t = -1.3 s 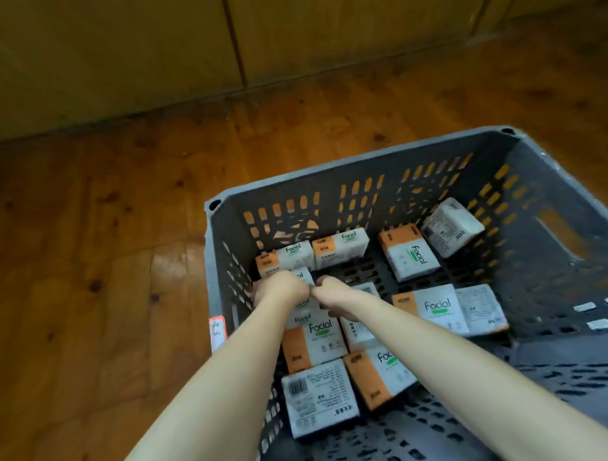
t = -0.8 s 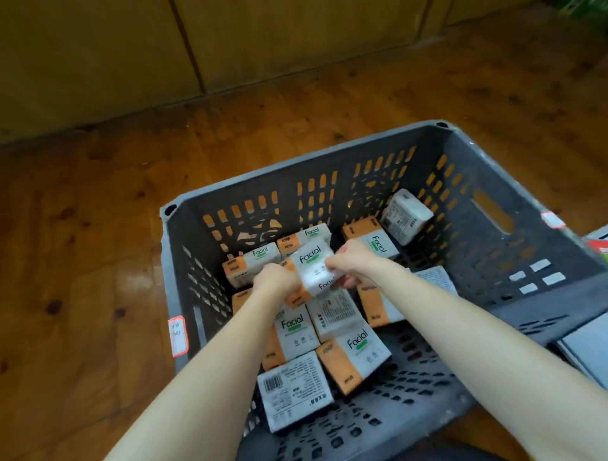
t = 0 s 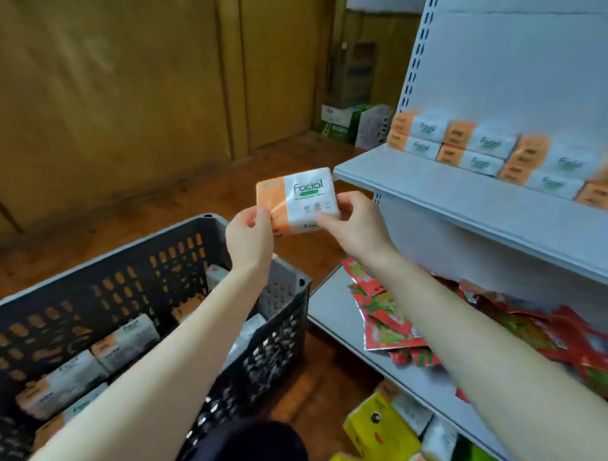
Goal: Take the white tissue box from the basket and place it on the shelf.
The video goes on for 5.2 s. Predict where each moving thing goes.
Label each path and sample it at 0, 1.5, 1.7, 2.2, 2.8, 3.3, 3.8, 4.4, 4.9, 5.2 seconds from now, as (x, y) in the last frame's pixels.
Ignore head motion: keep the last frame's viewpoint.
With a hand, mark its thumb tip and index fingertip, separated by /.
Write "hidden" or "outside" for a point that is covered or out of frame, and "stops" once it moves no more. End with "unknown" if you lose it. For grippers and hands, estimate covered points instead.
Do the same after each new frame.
white and orange tissue pack: (297, 202) (406, 152) (406, 152) (399, 152) stops
white and orange tissue pack: (188, 308) (188, 308) (188, 308) (188, 308) (188, 308) (188, 308) (197, 312) (190, 268) (271, 197) (356, 147)
left hand: (262, 205)/(270, 209) (379, 137)/(378, 148) (378, 137)/(378, 147) (374, 137)/(372, 145) (224, 248)/(229, 246) (184, 322)/(185, 333) (191, 313)/(192, 324) (189, 274)/(194, 275) (246, 195)/(245, 197) (326, 142)/(332, 145)
right hand: (317, 209)/(327, 196) (425, 156)/(428, 163) (423, 156)/(428, 163) (421, 149)/(424, 141) (259, 253)/(256, 248) (214, 299)/(215, 305) (207, 306)/(212, 308) (207, 257)/(214, 262) (298, 177)/(311, 181) (386, 146)/(379, 153)

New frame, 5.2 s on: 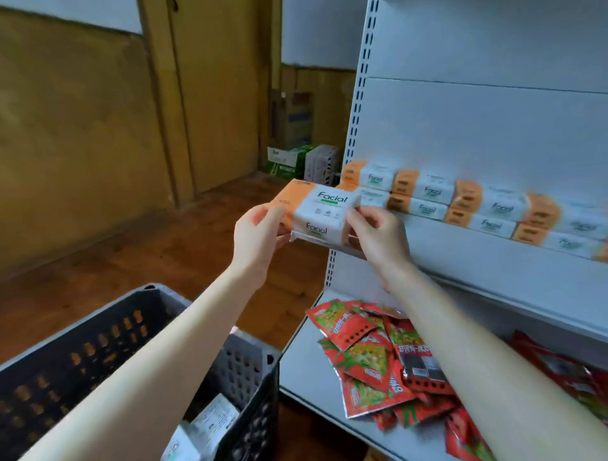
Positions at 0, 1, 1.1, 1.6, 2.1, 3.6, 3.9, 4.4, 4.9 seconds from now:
white and orange tissue pack: (315, 211) (360, 187) stops
white and orange tissue pack: (181, 447) (181, 447) (181, 447) (181, 447) (181, 447) (181, 447) (181, 447) (181, 447) (163, 454)
left hand: (284, 207)/(290, 211) (328, 189)/(333, 190) (328, 189)/(333, 189) (326, 191)/(331, 190) (314, 177)/(321, 185) (314, 163)/(327, 180) (259, 195)/(273, 202) (160, 388)/(158, 399) outside
right hand: (345, 208)/(339, 215) (380, 184)/(375, 192) (381, 186)/(375, 191) (379, 184)/(375, 189) (383, 191)/(380, 190) (397, 192)/(386, 192) (321, 218)/(315, 214) (186, 369)/(182, 383) (175, 426)/(181, 438)

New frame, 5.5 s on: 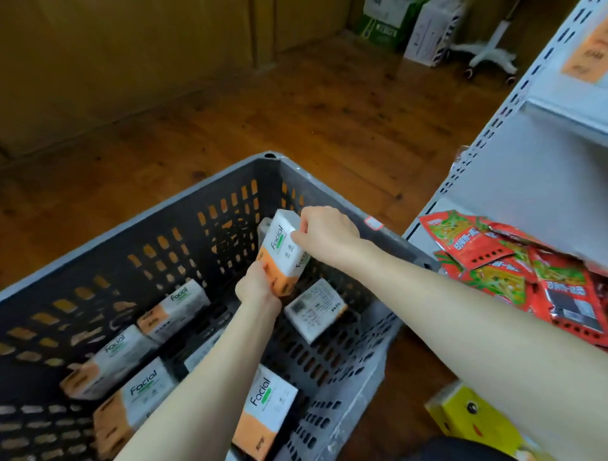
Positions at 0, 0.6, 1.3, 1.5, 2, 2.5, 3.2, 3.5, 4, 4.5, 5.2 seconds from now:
white and orange tissue pack: (284, 252) (547, 57) outside outside outside outside outside stops
white and orange tissue pack: (265, 228) (265, 228) (265, 228) (265, 228) (265, 228) (265, 228) (265, 228) (265, 228) (272, 238) (264, 241) (468, 130)
left hand: (271, 265)/(272, 262) (491, 85)/(469, 84) outside outside outside outside (444, 193)/(450, 196) (291, 244)/(294, 245) (270, 234)/(265, 242) (252, 242)/(248, 240) (416, 131)/(400, 133)
right hand: (294, 227)/(302, 228) outside outside outside outside outside (467, 193)/(452, 198) (310, 231)/(303, 230) (290, 244)/(285, 233) (289, 225)/(282, 220) (527, 124)/(519, 117)

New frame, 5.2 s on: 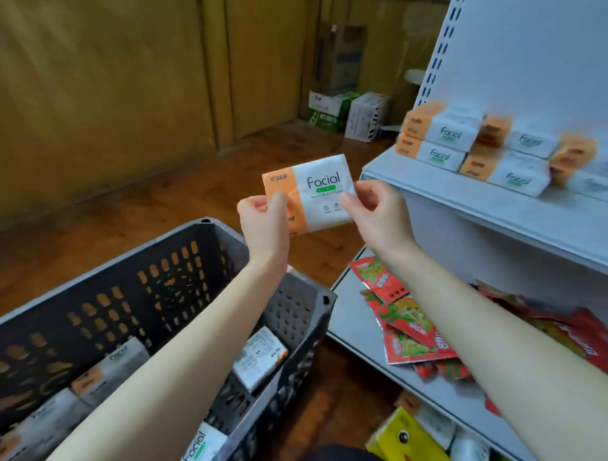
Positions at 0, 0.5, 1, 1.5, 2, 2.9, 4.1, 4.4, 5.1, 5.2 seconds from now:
white and orange tissue pack: (310, 195) (525, 144) (528, 145) (515, 148) (519, 145) stops
white and orange tissue pack: (259, 358) hidden hidden hidden hidden (258, 357) (290, 205) (432, 163) outside outside
left hand: (281, 197)/(273, 199) (493, 166)/(478, 118) (495, 147)/(498, 125) (453, 177)/(474, 138) (456, 165)/(448, 144) (243, 354)/(238, 359) (259, 202)/(256, 203) (407, 168)/(386, 160) (590, 211)/(573, 187) (584, 209)/(570, 191)
right hand: (343, 189)/(344, 185) (550, 159)/(557, 152) (529, 178)/(557, 147) (522, 183)/(560, 139) (499, 168)/(518, 151) (253, 344)/(256, 340) (298, 215)/(299, 205) (459, 174)/(478, 151) outside outside

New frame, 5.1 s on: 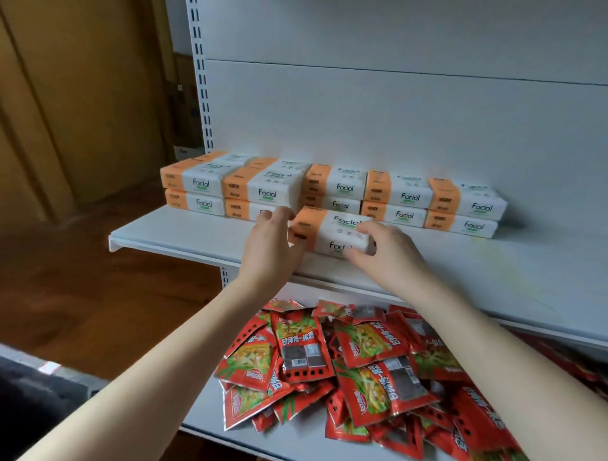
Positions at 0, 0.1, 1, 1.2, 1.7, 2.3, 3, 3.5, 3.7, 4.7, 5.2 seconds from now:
white and orange tissue pack: (332, 232) (333, 228) (318, 221) stops
white and orange tissue pack: outside outside outside outside outside outside outside (84, 338) (166, 285) (324, 202) (323, 201)
left hand: (305, 235)/(294, 216) (302, 234)/(292, 220) (284, 233)/(285, 224) (194, 286)/(200, 282) outside outside outside outside (107, 273)/(90, 229) (299, 198)/(287, 181) (297, 202)/(295, 206)
right hand: (343, 247)/(354, 222) (346, 237)/(355, 219) (320, 208)/(315, 204) (194, 264)/(186, 262) outside outside outside (9, 325)/(25, 333) (143, 253)/(172, 245) (361, 181)/(353, 199) (348, 208)/(356, 188)

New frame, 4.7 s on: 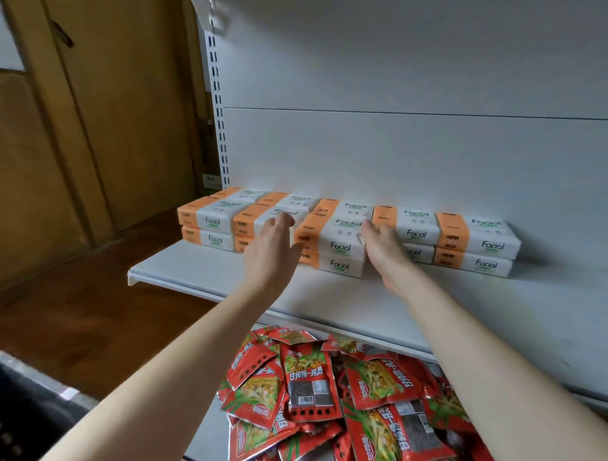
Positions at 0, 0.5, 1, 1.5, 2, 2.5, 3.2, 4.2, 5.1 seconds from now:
white and orange tissue pack: outside outside outside outside outside outside outside (395, 298) (404, 265)
left hand: (301, 237)/(290, 220) (300, 241)/(299, 243) (279, 248)/(282, 255) (8, 412)/(23, 412) outside outside outside (355, 308)/(344, 295) (372, 282)/(365, 288)
right hand: (363, 220)/(355, 237) (351, 246)/(360, 226) (335, 249)/(339, 238) (9, 396)/(15, 386) outside outside outside (421, 318)/(427, 294) (429, 274)/(429, 267)

